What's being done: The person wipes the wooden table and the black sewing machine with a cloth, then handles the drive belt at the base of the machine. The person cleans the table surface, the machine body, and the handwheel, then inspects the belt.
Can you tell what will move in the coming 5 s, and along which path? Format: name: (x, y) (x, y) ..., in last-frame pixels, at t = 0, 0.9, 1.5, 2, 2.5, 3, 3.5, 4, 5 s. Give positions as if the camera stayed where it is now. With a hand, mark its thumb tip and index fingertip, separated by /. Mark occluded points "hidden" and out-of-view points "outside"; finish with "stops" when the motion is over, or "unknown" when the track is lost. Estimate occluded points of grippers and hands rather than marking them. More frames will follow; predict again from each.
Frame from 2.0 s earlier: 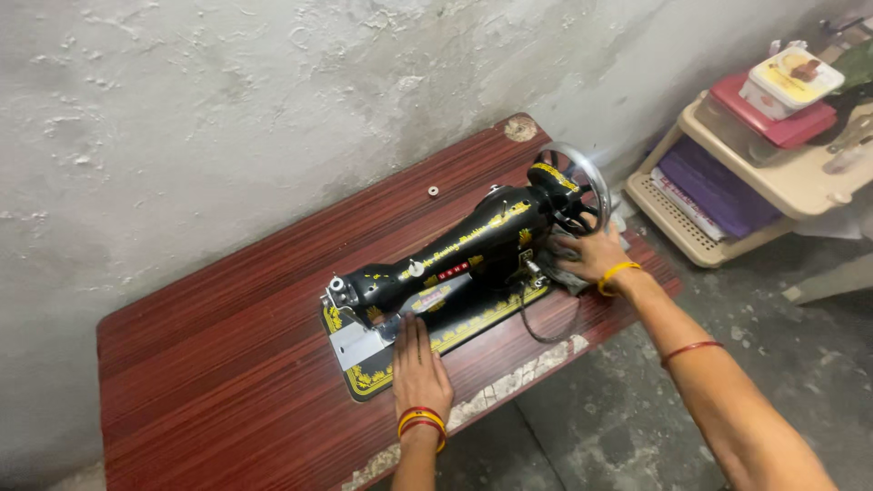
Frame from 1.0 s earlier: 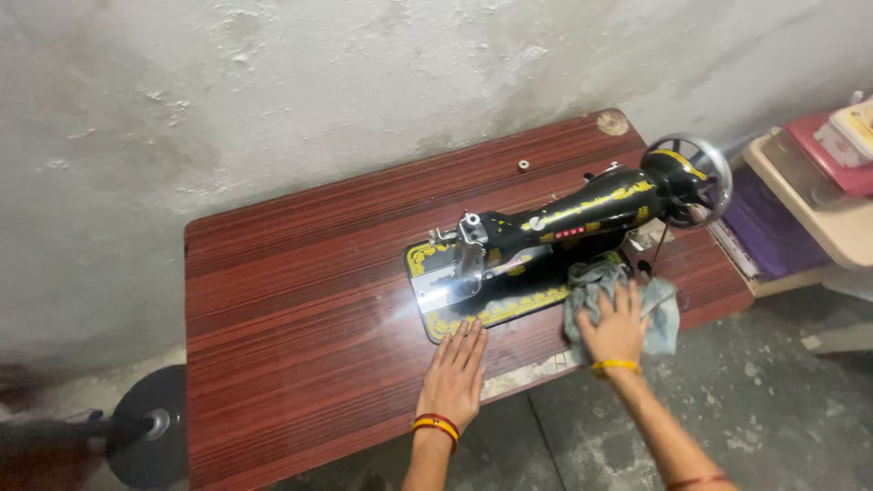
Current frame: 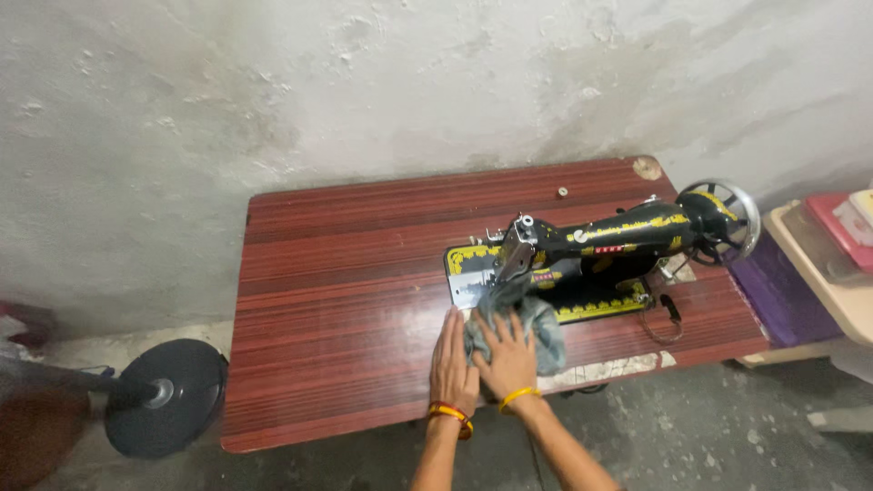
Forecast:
grey-blue cloth: (518, 327) (472, 214) (408, 211) (299, 211) (354, 215) (421, 264) (554, 324) (515, 228) (540, 355)
left hand: (473, 360)/(460, 311) (350, 322)/(309, 298) (353, 324)/(312, 303) (356, 326)/(315, 300) (349, 316)/(310, 295) (344, 319)/(304, 297) (363, 306)/(324, 293) (508, 318)/(452, 267) (504, 317)/(457, 270)
right hand: (475, 356)/(478, 316) (437, 218)/(459, 199) (381, 226)/(392, 203) (266, 239)/(271, 209) (335, 240)/(333, 212) (402, 295)/(415, 261) (529, 340)/(545, 318) (509, 271)/(508, 249) (499, 373)/(518, 348)

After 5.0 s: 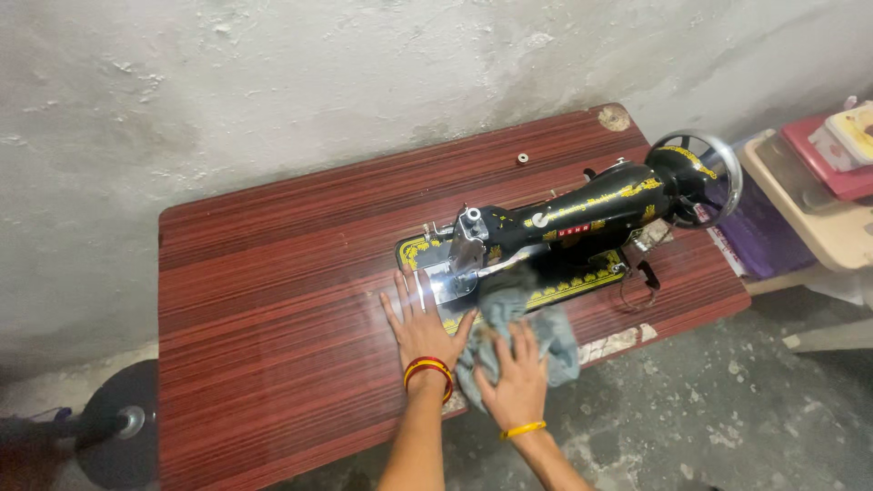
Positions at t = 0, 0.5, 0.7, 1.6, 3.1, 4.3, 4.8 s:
grey-blue cloth: (518, 341) (572, 315) (523, 341) (618, 308) (593, 308) (533, 307) (513, 320)
left hand: (475, 310)/(416, 268) (473, 307)/(417, 271) (469, 309)/(416, 271) (468, 303)/(415, 267) (472, 299)/(417, 264) (470, 301)/(417, 265) (457, 286)/(430, 255)
right hand: (479, 368)/(494, 338) (532, 325)/(557, 301) (502, 372)/(506, 333) (587, 311)/(610, 291) (567, 320)/(585, 294) (499, 334)/(505, 300) (471, 355)/(485, 312)

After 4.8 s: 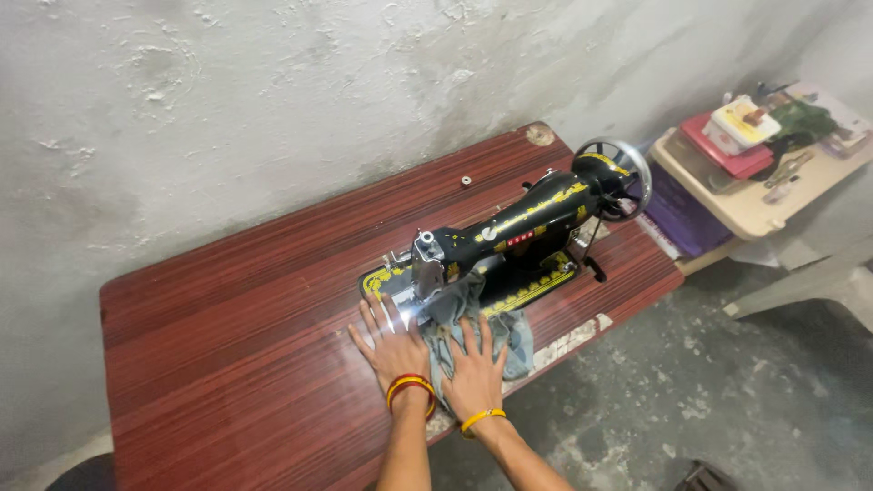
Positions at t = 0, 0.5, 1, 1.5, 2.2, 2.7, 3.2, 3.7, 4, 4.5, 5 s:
grey-blue cloth: (473, 334) (468, 323) (217, 426) (352, 223) (144, 429) (358, 354) (326, 308) (461, 343) (486, 286) (477, 283) (570, 290)
left hand: (415, 312)/(383, 287) (184, 474)/(154, 438) outside/(88, 489) outside/(104, 486) outside (197, 476)/(136, 460) (334, 377)/(296, 360) (330, 375)/(287, 360) (334, 374)/(290, 359) (329, 374)/(288, 360) (342, 376)/(309, 357)
right hand: (441, 376)/(446, 332) (442, 346)/(450, 316) outside/(175, 459) (309, 239)/(327, 211) outside/(114, 469) (356, 392)/(348, 358) (326, 346)/(330, 314) (456, 385)/(446, 350) (462, 287)/(469, 264) (459, 301)/(470, 282) (552, 313)/(561, 283)

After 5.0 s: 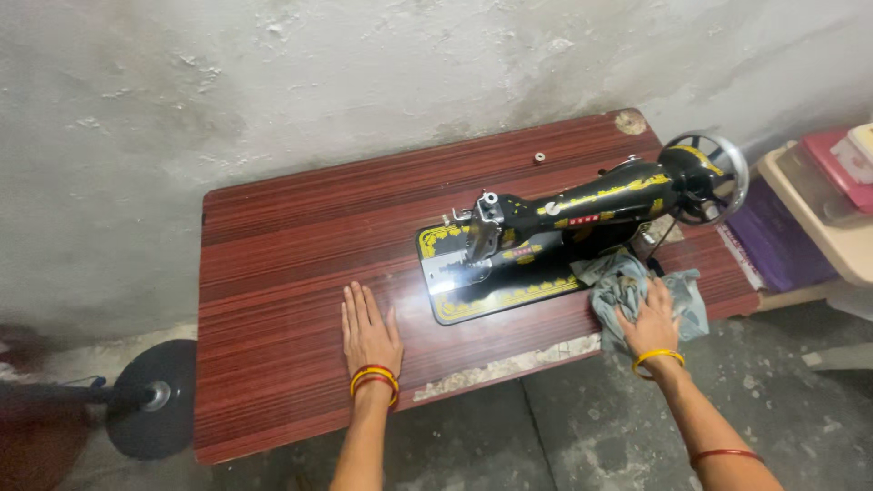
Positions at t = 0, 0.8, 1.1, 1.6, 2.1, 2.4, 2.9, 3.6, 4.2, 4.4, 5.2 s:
grey-blue cloth: (638, 297) (717, 294) (698, 249) (691, 328) (590, 210) (566, 215) (555, 207) (564, 289) (505, 215) (516, 210) (661, 181)
left hand: (395, 314)/(371, 290) (618, 339)/(570, 253) (615, 329)/(569, 250) (620, 330)/(572, 251) (609, 335)/(567, 268) (614, 331)/(569, 258) (612, 328)/(564, 258) (590, 318)/(565, 268) (594, 326)/(563, 268) (591, 326)/(562, 266) (617, 329)/(566, 254)
right hand: (612, 315)/(630, 288) (707, 312)/(731, 279) (662, 252)/(672, 232) (688, 357)/(702, 328) (575, 241)/(559, 203) (567, 227)/(530, 196) (537, 235)/(513, 195) (558, 312)/(555, 285) (521, 233)/(474, 183) (498, 216)/(482, 189) (662, 230)/(677, 181)

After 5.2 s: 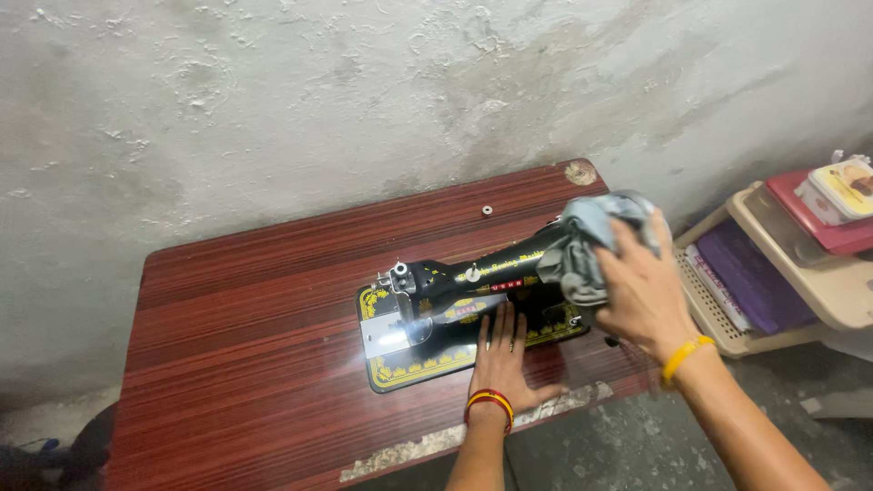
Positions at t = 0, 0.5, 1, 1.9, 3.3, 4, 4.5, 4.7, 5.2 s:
grey-blue cloth: (597, 243) (586, 234) (560, 378) (675, 246) (598, 310) (598, 310) (587, 341) (664, 331) (735, 293)
left hand: (568, 393)/(515, 312) (567, 390)/(515, 309) (533, 379)/(520, 307) (571, 387)/(519, 306) stops
right hand: (601, 294)/(611, 244) (573, 246)/(552, 219) (559, 387)/(553, 371) (680, 218)/(685, 222) (616, 258)/(619, 248) (624, 256)/(633, 262) (590, 348)/(594, 310) (676, 343)/(670, 303) (745, 308)/(779, 294)

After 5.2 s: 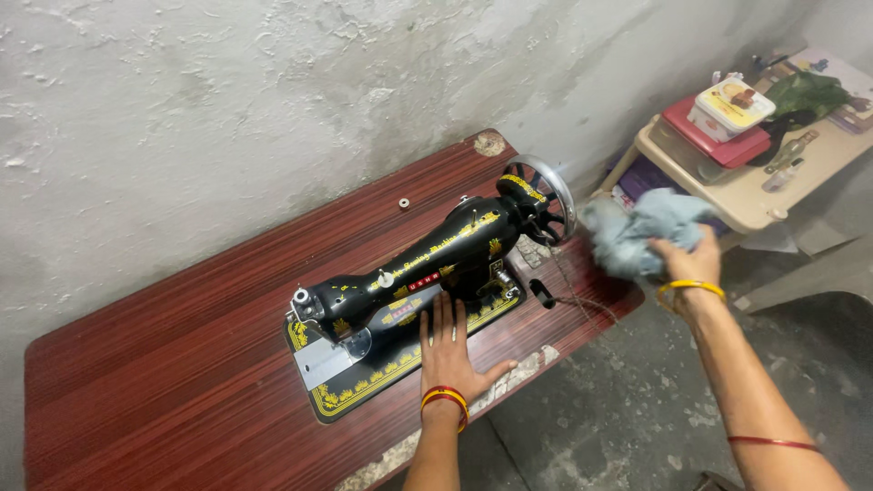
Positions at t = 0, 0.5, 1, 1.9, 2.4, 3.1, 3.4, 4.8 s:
grey-blue cloth: (644, 232) (594, 258) stops
thin dark drive belt: (587, 303) (572, 315) (577, 335) (618, 228) (526, 254) (528, 299) (564, 384) outside
left hand: (516, 364)/(454, 298) (518, 365)/(454, 298) (519, 367)/(456, 297) (506, 360)/(448, 299) (555, 407)/(562, 373) (516, 356)/(500, 333) (536, 398)/(527, 376) (546, 453)/(550, 453)
right hand: (655, 243)/(680, 223) (559, 341)/(561, 344) (563, 371)/(565, 365) (622, 255)/(610, 238) (582, 354)/(581, 339) (518, 323)/(523, 322) (560, 412)/(567, 417) (664, 467)/(655, 462)

